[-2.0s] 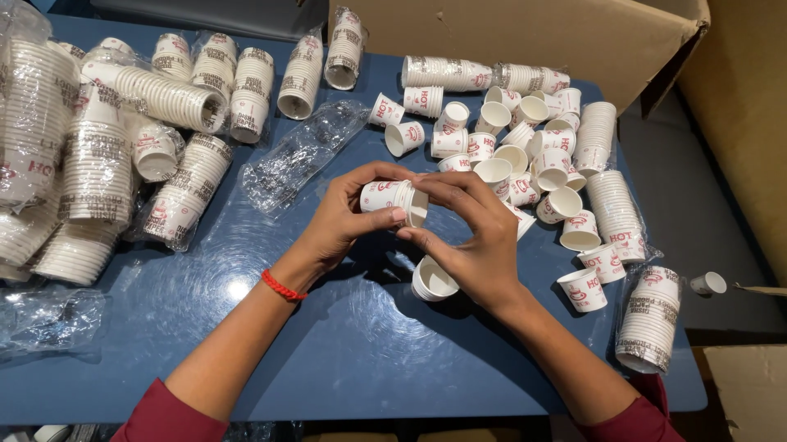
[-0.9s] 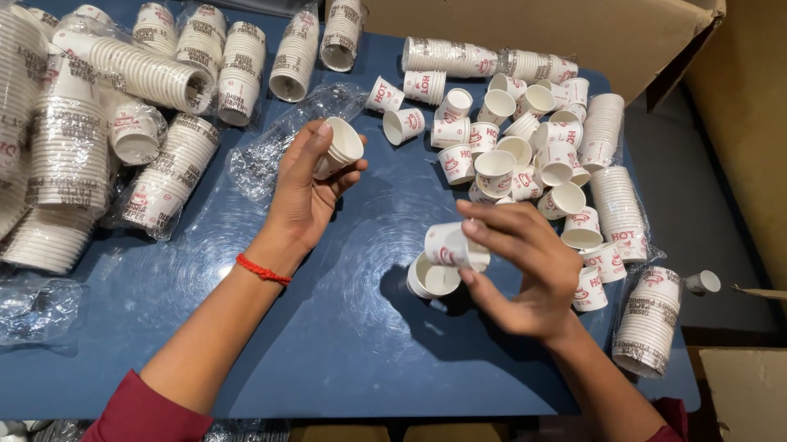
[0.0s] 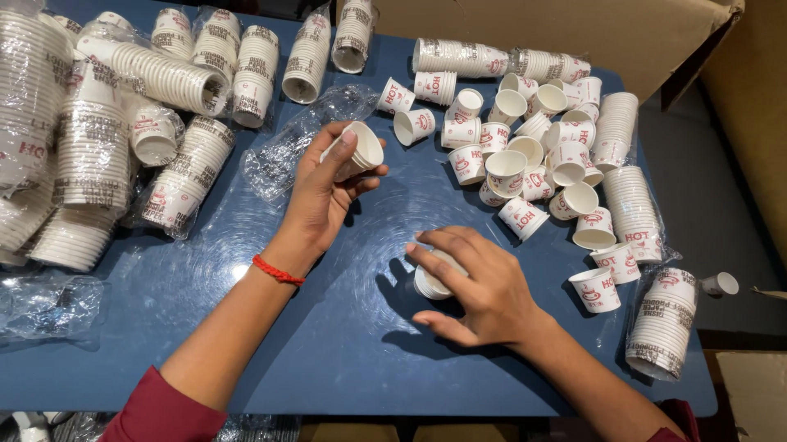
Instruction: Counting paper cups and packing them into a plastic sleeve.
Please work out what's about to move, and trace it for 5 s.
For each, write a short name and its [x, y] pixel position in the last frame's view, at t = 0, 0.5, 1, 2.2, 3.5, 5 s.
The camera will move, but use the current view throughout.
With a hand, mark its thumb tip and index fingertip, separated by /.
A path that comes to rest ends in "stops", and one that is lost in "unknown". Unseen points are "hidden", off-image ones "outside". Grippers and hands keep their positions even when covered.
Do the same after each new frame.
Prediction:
short stack of white paper cups: [355, 150] [400, 196] [418, 214] [396, 189] [373, 173] [418, 197]
left hand: [349, 134]/[360, 128] [427, 212]/[424, 184] [444, 233]/[437, 202] [422, 197]/[418, 171] [387, 165]/[389, 149] [436, 211]/[447, 177]
right hand: [408, 313]/[408, 250] [450, 240]/[450, 212] [446, 236]/[445, 211] [518, 260]/[487, 184] [431, 295]/[414, 249] [472, 230]/[486, 189]

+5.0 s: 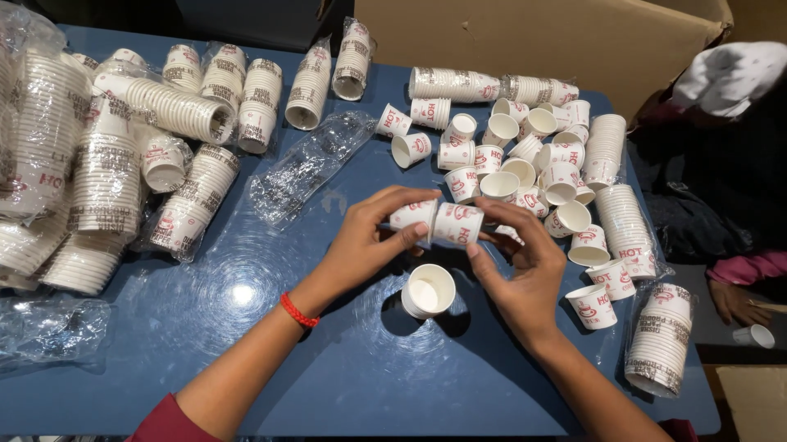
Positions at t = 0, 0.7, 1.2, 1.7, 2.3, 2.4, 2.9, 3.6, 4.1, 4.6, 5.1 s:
short stack of white paper cups: [413, 217] [382, 191] [399, 205] [424, 232] [451, 281] [434, 285] hidden hidden hidden hidden hidden
short stack of white paper cups: [525, 149] [525, 149] [525, 149] [525, 149] [525, 149] [525, 149] [525, 149] [522, 145] [495, 107] [369, 171] [370, 185]
short stack of HOT-printed paper cups: [430, 113] [430, 113] [430, 113] [430, 113] [430, 113] [430, 113] [430, 113] [430, 113] [430, 113] [430, 113] [418, 99]
white paper cup with red print: [459, 225] [431, 293] hidden hidden hidden hidden hidden hidden hidden hidden hidden
left hand: [430, 230]/[440, 198] [390, 186]/[397, 165] [410, 207]/[412, 183] [429, 229]/[433, 196] [377, 180]/[388, 170] [374, 177]/[384, 169] [376, 179]/[383, 173] [373, 177]/[379, 174] [379, 184]/[383, 177] [385, 183]/[372, 168] [394, 194]/[374, 170]
right hand: [465, 248]/[477, 209] [425, 320]/[400, 280] [466, 281]/[451, 239] [434, 253]/[428, 230] [447, 300]/[431, 263] [425, 309]/[402, 274] [558, 227]/[550, 219] [543, 155]/[519, 132] [495, 121]/[513, 102] [447, 110]/[442, 87] [420, 113]/[429, 110]

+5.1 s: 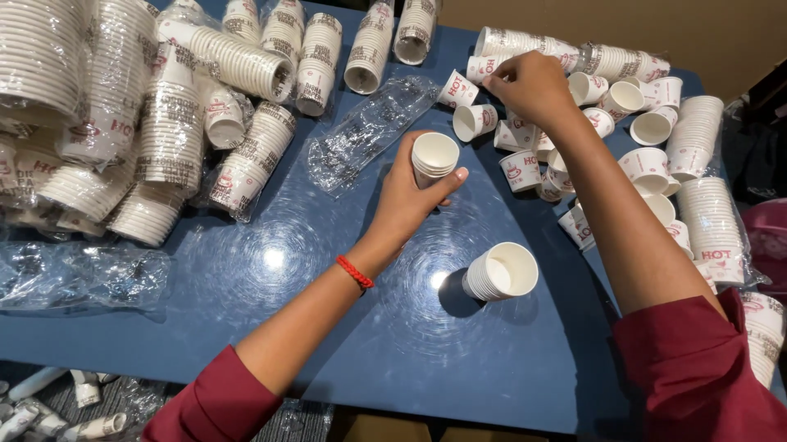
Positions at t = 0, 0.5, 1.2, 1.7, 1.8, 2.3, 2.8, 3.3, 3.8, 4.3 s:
short stack of white paper cups: [434, 160] [446, 166] [452, 173] [440, 169] [436, 169] [435, 171] [437, 173] [463, 197] [472, 223] [474, 222]
short stack of HOT-printed paper cups: [488, 70] [455, 143] hidden hidden hidden hidden hidden hidden hidden hidden
white paper cup with red print: hidden hidden hidden [582, 219] [566, 225] [517, 251] [532, 248] hidden hidden hidden
left hand: [463, 171]/[442, 145] [476, 181]/[448, 133] [475, 187]/[458, 150] [470, 177]/[443, 155] [469, 176]/[444, 155] [470, 175]/[445, 158] [471, 179]/[449, 158] [492, 214]/[476, 170] [496, 245]/[508, 195] [502, 246]/[504, 196]
right hand: [489, 86]/[498, 83] [461, 158]/[457, 138] [476, 171]/[480, 140] [613, 237]/[603, 232] [586, 250]/[582, 248] [528, 275]/[521, 266] [548, 266]/[552, 267] [579, 253]/[569, 230] [491, 234]/[479, 231] [493, 230]/[479, 231]

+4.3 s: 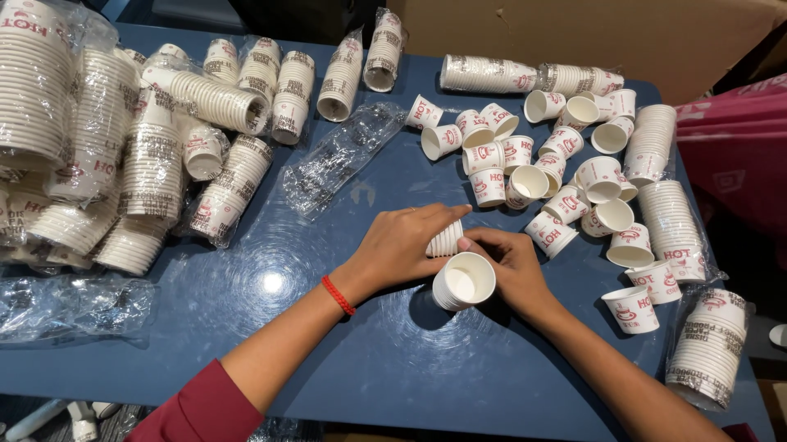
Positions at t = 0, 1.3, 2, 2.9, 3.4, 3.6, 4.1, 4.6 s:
tall stack of white paper cups: [462, 282] [462, 282] [462, 282] [447, 327] [439, 293] [482, 267] [459, 289] [459, 289]
short stack of white paper cups: [444, 238] [434, 225] [431, 227] [430, 223] [428, 219] [418, 203] [423, 208] [435, 226]
white paper cup with red print: hidden [497, 212] [457, 281] hidden hidden hidden hidden hidden
left hand: [468, 261]/[467, 212] [459, 242]/[450, 196] [460, 244]/[448, 200] [457, 240]/[444, 194] [459, 233]/[445, 194] [451, 209]/[434, 187] [456, 218]/[439, 190] [452, 246]/[457, 191]
right hand: [462, 245]/[450, 246] [518, 225]/[511, 223] [471, 317]/[460, 292] [428, 374]/[435, 296] [444, 330]/[423, 271] [451, 297]/[471, 256] [447, 327]/[502, 261] [452, 234]/[440, 242]

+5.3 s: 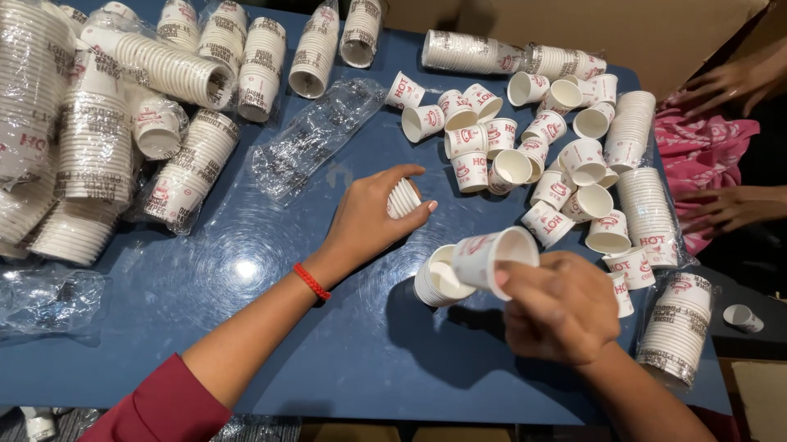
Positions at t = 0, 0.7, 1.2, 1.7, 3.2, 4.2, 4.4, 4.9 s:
short stack of white paper cups: [403, 199] [413, 207] [419, 217] [408, 207] [412, 217] [410, 218] [411, 217] [412, 205]
white paper cup with red print: hidden hidden hidden hidden hidden [454, 249] [437, 254] hidden
left hand: [433, 208]/[421, 172] [444, 229]/[432, 176] [439, 241]/[439, 185] [437, 217]/[422, 185] [437, 235]/[434, 191] [439, 233]/[436, 191] [440, 234]/[436, 190] [445, 228]/[428, 168]
right hand: [519, 276]/[511, 269] [478, 205]/[467, 205] [432, 232]/[424, 229] [522, 199]/[512, 195] [424, 256]/[422, 231] [490, 253]/[475, 247] [456, 275]/[440, 261] [504, 213]/[492, 201]

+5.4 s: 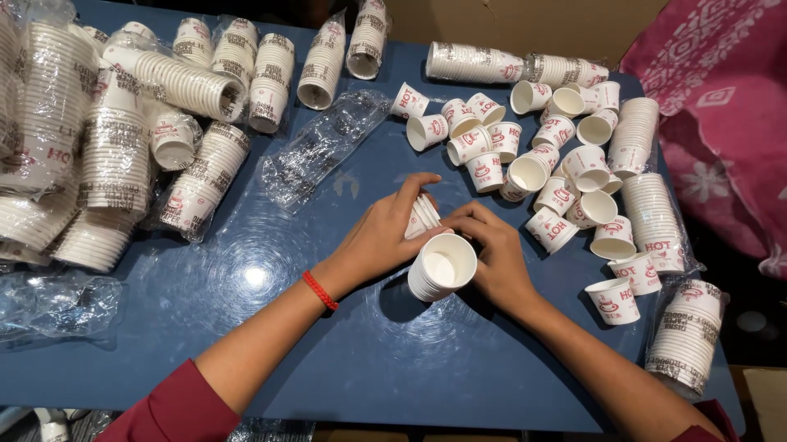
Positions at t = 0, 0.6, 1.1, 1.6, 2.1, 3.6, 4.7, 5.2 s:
tall stack of white paper cups: [441, 268] [441, 268] [441, 268] [441, 268] [441, 268] [441, 268] [464, 208] [433, 190]
short stack of white paper cups: [422, 216] [421, 219] [422, 219] [403, 202] [408, 205] [408, 213] hidden hidden
white paper cup with red print: hidden hidden hidden [522, 168] [440, 255] hidden hidden hidden
left hand: [448, 232]/[434, 179] [449, 232]/[440, 194] [452, 233]/[440, 196] [434, 206]/[421, 167] [440, 214]/[422, 170] [444, 224]/[429, 188] [437, 237]/[427, 197] [391, 162]/[380, 138]
right hand: [440, 250]/[439, 226] [441, 250]/[439, 228] [441, 249]/[440, 230] [541, 183]/[526, 184] [463, 287]/[444, 270] [530, 200]/[524, 196] [468, 205]/[483, 189] [474, 230]/[502, 194]

